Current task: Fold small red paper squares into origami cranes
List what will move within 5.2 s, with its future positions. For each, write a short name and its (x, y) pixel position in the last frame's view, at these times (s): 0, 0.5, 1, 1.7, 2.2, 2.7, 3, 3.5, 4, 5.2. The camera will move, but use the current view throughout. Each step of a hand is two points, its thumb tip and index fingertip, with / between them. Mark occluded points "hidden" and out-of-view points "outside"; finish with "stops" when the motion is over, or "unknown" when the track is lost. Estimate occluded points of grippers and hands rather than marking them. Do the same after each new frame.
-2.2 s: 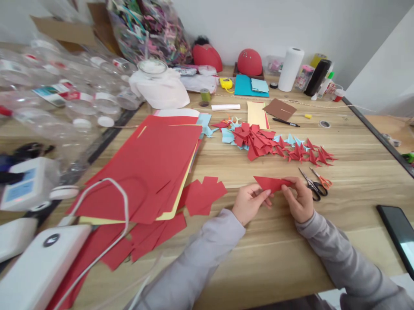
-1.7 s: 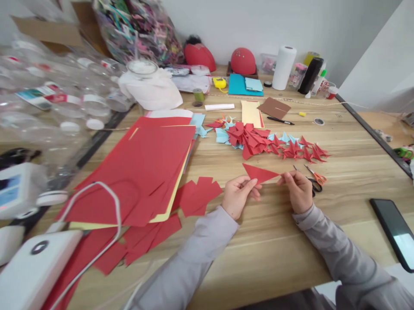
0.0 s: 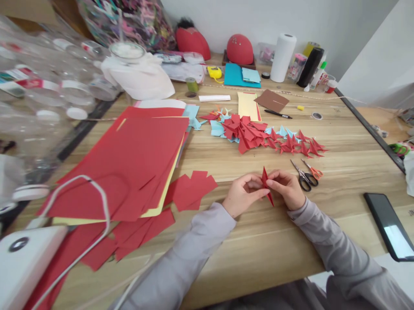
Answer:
left hand: (272, 192)/(263, 187) (269, 188)/(261, 183) (269, 189)/(264, 175) (270, 192)/(265, 174) (269, 188)/(265, 173) (266, 190)/(266, 173) (267, 191)/(265, 173) (265, 189)/(265, 174) (267, 194)/(270, 176) (269, 186)/(266, 181)

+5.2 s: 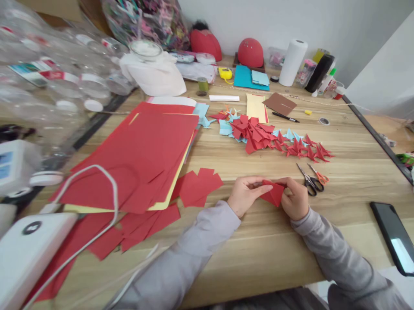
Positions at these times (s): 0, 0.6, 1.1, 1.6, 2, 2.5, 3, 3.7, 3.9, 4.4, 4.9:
small folded red paper: (273, 192) (266, 191) (264, 195) (269, 197) (272, 186) (273, 186) (270, 193) (282, 182) (272, 193) (266, 195) (265, 197)
left hand: (276, 187)/(272, 182) (266, 179)/(267, 182) (267, 179)/(266, 185) (272, 186)/(271, 192) (276, 194)/(267, 193) (277, 196)/(273, 189) (271, 186)/(271, 189) (267, 180)/(264, 183) (270, 183)/(268, 185) (271, 186)/(269, 189) (269, 183)/(264, 190)
right hand: (274, 188)/(273, 185) (270, 186)/(270, 188) (268, 186)/(269, 192) (270, 185)/(271, 189) (280, 177)/(279, 182) (278, 179)/(278, 181) (272, 186)/(271, 187) (285, 173)/(285, 174) (273, 183)/(276, 184) (267, 190)/(266, 192) (269, 187)/(268, 193)

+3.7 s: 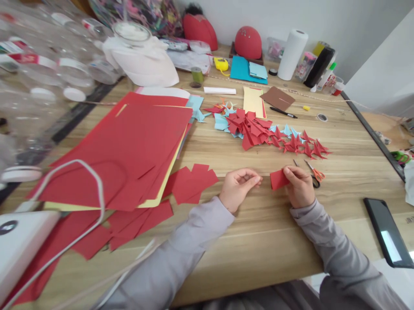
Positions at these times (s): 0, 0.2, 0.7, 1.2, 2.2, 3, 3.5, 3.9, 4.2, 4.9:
small folded red paper: (279, 179) (268, 190) (262, 192) (261, 194) (262, 179) (263, 188) (256, 179) (256, 186) (257, 189) (262, 179)
left hand: (263, 177)/(260, 180) (267, 180)/(264, 182) (267, 183)/(265, 186) (265, 180)/(260, 186) (270, 185)/(261, 181) (268, 187)/(268, 183) (264, 180)/(259, 170) (266, 180)/(264, 187) (266, 180)/(258, 192) (268, 182)/(264, 183)
right hand: (282, 170)/(282, 171) (270, 180)/(272, 181) (264, 187)/(263, 189) (265, 184)/(264, 189) (260, 197)/(257, 191) (269, 182)/(267, 182) (263, 187)/(262, 182) (266, 185)/(260, 186) (264, 187)/(262, 190) (271, 176)/(270, 182)

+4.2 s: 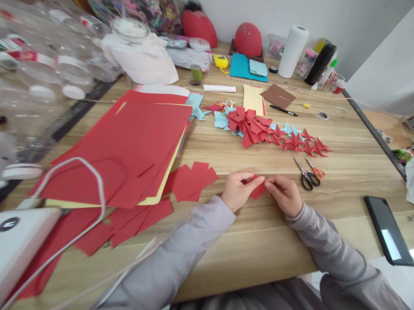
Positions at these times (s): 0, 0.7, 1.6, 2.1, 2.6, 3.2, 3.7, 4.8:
small folded red paper: (257, 187) (262, 176) (265, 182) (265, 179) (263, 184) (265, 187) (266, 179) (258, 183)
left hand: (266, 178)/(258, 190) (268, 180)/(264, 181) (267, 178)/(269, 178) (266, 180)/(267, 181) (262, 177)/(264, 180) (264, 179)/(265, 185) (258, 174)/(259, 178) (266, 180)/(266, 182)
right hand: (264, 185)/(262, 188) (272, 174)/(270, 180) (270, 178)/(269, 179) (268, 181)/(268, 183) (274, 176)/(274, 178) (269, 179)/(269, 183) (276, 173)/(275, 176) (266, 182)/(265, 182)

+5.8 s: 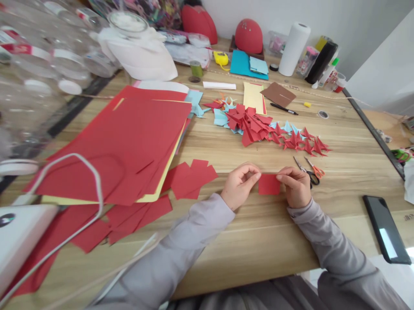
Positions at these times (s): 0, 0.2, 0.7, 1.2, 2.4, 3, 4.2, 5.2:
small folded red paper: (269, 184) (268, 179) (268, 170) (264, 169) (265, 167) (268, 167) (269, 170) (270, 171)
left hand: (262, 174)/(260, 178) (263, 173)/(257, 173) (264, 176)/(255, 173) (269, 183)/(264, 168) (269, 179)/(263, 170) (263, 174)/(260, 171) (265, 176)/(262, 179) (269, 178)/(264, 184)
right hand: (276, 176)/(279, 177) (275, 172)/(278, 174) (272, 171)/(272, 173) (276, 169)/(270, 170) (269, 177)/(268, 176) (269, 178)/(268, 172) (270, 177)/(271, 178) (271, 174)/(273, 176)

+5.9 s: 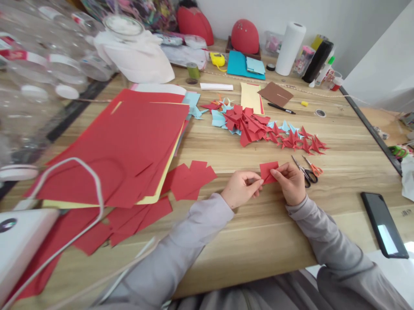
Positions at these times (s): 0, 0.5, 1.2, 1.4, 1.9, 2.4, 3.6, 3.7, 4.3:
right hand: (271, 170)/(276, 174) (271, 170)/(279, 173) (273, 169)/(279, 161) (273, 169)/(279, 162) (269, 173)/(275, 165) (269, 172)/(275, 165) (274, 168)/(281, 162) stops

